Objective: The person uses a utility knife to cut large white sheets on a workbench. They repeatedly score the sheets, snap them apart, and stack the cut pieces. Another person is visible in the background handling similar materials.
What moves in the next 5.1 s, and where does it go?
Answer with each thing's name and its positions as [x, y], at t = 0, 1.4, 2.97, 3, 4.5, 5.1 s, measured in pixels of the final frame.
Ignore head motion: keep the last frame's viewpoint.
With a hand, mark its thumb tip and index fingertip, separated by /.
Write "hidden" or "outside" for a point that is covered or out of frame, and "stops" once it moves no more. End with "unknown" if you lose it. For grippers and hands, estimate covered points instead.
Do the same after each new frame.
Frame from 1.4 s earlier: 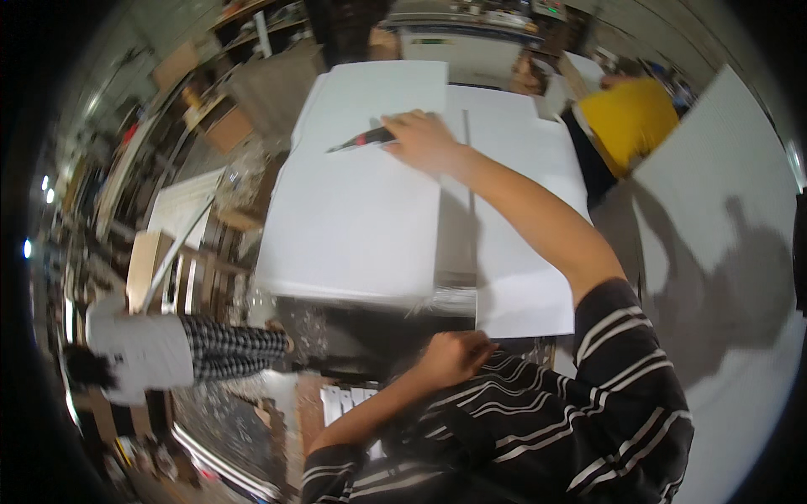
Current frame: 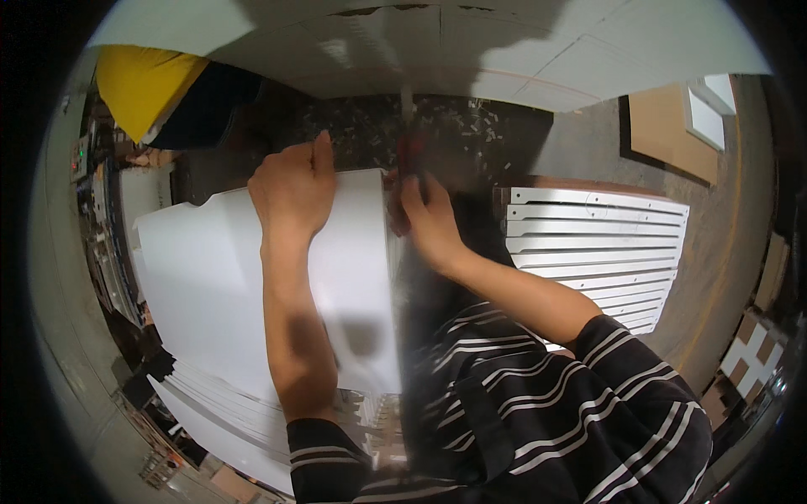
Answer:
red and black utility knife: [411, 157] [387, 203] [475, 185] [475, 183] [475, 152] [463, 155]
large white notched panel: [258, 290] [266, 272] [266, 289] [266, 289] [303, 279] [307, 273]
left hand: [323, 133]/[316, 177] [325, 133]/[313, 170] [349, 144]/[347, 148] [329, 134]/[336, 134] [168, 194]/[152, 211] [166, 192]/[151, 211]
right hand: [401, 178]/[385, 188] [388, 224]/[393, 189] [474, 209]/[469, 175] [483, 208]/[475, 169] [492, 167]/[456, 137] [488, 163]/[446, 141]

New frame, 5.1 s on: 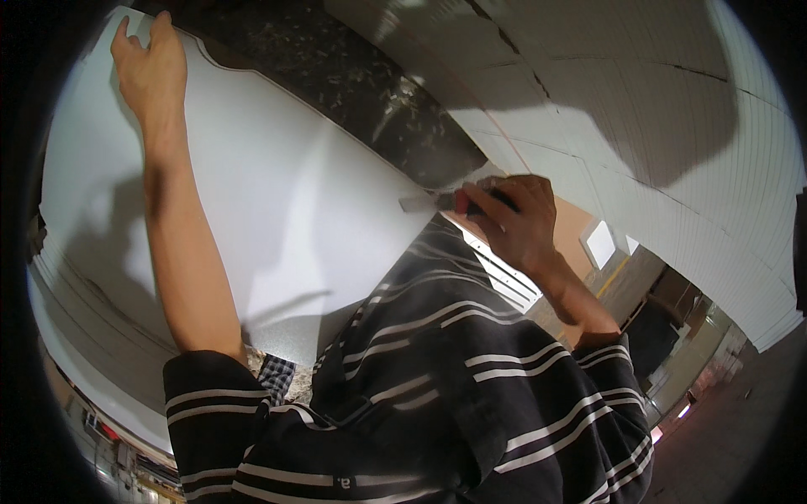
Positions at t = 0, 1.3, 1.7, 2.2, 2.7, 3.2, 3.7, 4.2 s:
red and black utility knife: [467, 202] [425, 164] [383, 131] [326, 85] [352, 87] [353, 70] [329, 49] [292, 54]
large white notched panel: [233, 195] [209, 181] [209, 173] [207, 178] [230, 172] [250, 173] [247, 172] [236, 168]
thin curled white edge strip: hidden [417, 120] [384, 63] outside outside outside outside outside
left hand: [165, 11]/[125, 23] [151, 16]/[121, 29] [159, 15]/[126, 22] [165, 12]/[133, 18] [121, 57]/[106, 63] [121, 71]/[105, 66] [117, 69]/[103, 67] [106, 74]/[91, 76]
right hand: [474, 217]/[468, 187] [428, 177]/[424, 148] [391, 144]/[385, 116] [343, 95]/[328, 65] [369, 107]/[357, 74] [368, 89]/[350, 58] [343, 60]/[312, 36] [311, 67]/[282, 46]

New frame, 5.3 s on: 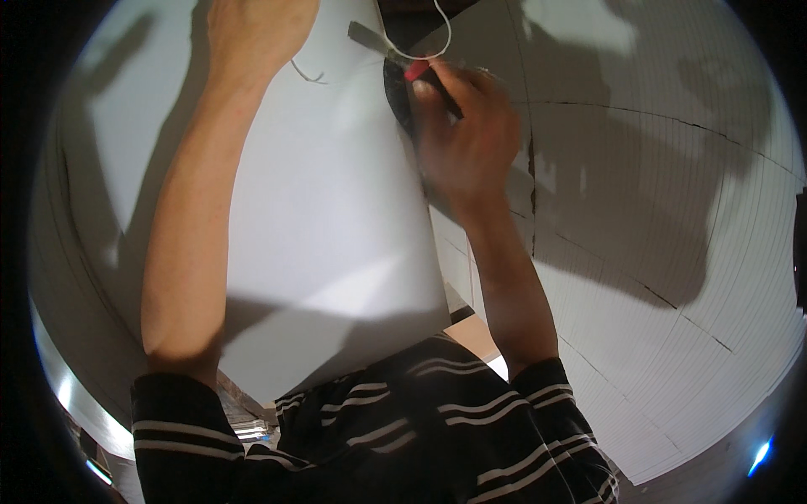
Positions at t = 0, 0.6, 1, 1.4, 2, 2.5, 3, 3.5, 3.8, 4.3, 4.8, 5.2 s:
red and black utility knife: [421, 73] [416, 20] outside outside outside outside outside outside outside [502, 45] outside outside
large white notched panel: [277, 157] [275, 165] [258, 128] [233, 98] [243, 96] [248, 122] [267, 95] [232, 80] [238, 59] [271, 53] [245, 65] [243, 75]
thin curled white edge strip: [446, 31] [414, 88] outside outside outside outside outside outside outside hidden hidden hidden
left hand: outside outside outside outside outside [387, 67]/outside outside outside outside outside outside outside
right hand: [418, 87]/[432, 61] [413, 31]/[420, 10] outside outside outside outside outside outside outside [487, 51]/[480, 42] outside outside

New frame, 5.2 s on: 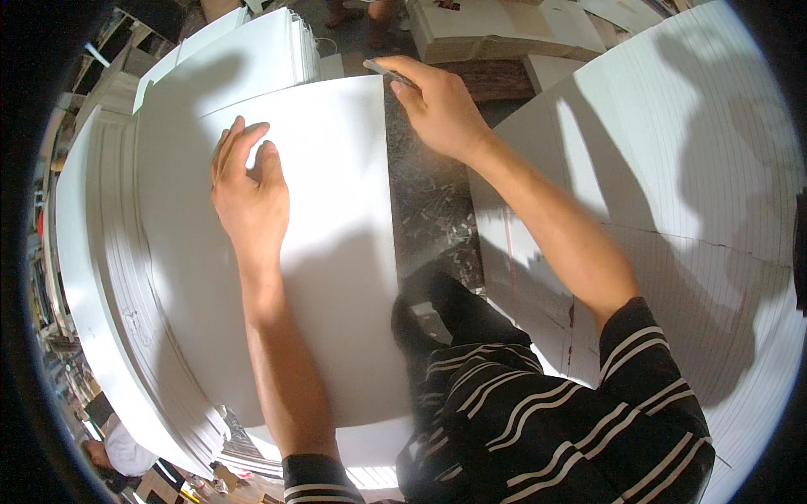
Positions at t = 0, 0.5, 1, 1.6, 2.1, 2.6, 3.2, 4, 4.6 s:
red and black utility knife: [403, 82] [424, 159] [413, 109] [395, 178] [395, 94] [410, 303] [387, 269] [454, 374] hidden
large white notched panel: [290, 246] [288, 248] [289, 240] [288, 248] [287, 249] [298, 256] [296, 260] [302, 281] [302, 289]
left hand: [264, 148]/[265, 129] [264, 146]/[263, 127] [263, 149]/[265, 130] [264, 152]/[265, 133] [260, 151]/[263, 132] [264, 135]/[260, 110] [218, 141]/[237, 118] [343, 133]/[280, 91] [323, 196]/[294, 150]
right hand: [391, 85]/[378, 66] [390, 164]/[361, 147] [406, 123]/[397, 96] [391, 197]/[363, 172] [393, 114]/[369, 87] [392, 316]/[359, 299] [392, 288]/[369, 271] [407, 393]/[378, 391] [444, 377]/[426, 369]

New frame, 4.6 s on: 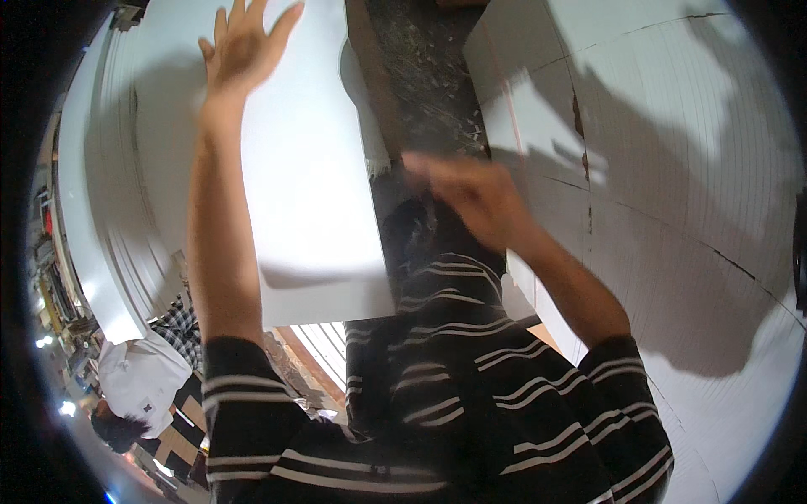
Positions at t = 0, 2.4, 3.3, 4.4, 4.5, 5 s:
red and black utility knife: hidden [486, 205] [435, 264] [409, 265] [410, 263] [406, 217]
large white notched panel: [271, 120] hidden [259, 96] [264, 101] [264, 101] [271, 100]
right hand: [433, 185]/[403, 162] [480, 188]/[472, 176] [424, 280]/[441, 250] [407, 286]/[414, 253] [407, 285]/[415, 251] [414, 240]/[419, 202]

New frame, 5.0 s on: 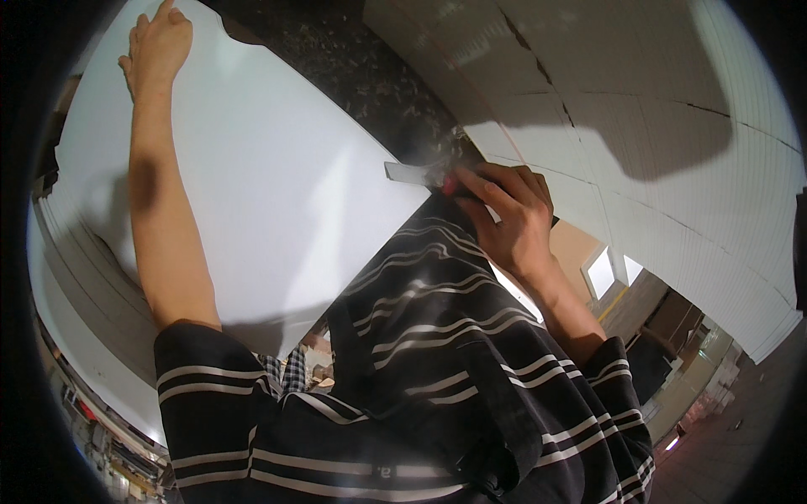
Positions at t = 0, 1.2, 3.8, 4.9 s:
red and black utility knife: [454, 184] [356, 103] [327, 95] [315, 73]
large white notched panel: [240, 157] [221, 156] [215, 159] [218, 148]
left hand: [170, 14]/outside [121, 27]/[120, 22] unknown
right hand: [467, 199]/[461, 167] [378, 126]/[363, 91] [360, 116]/[326, 83] [348, 88]/[312, 61]

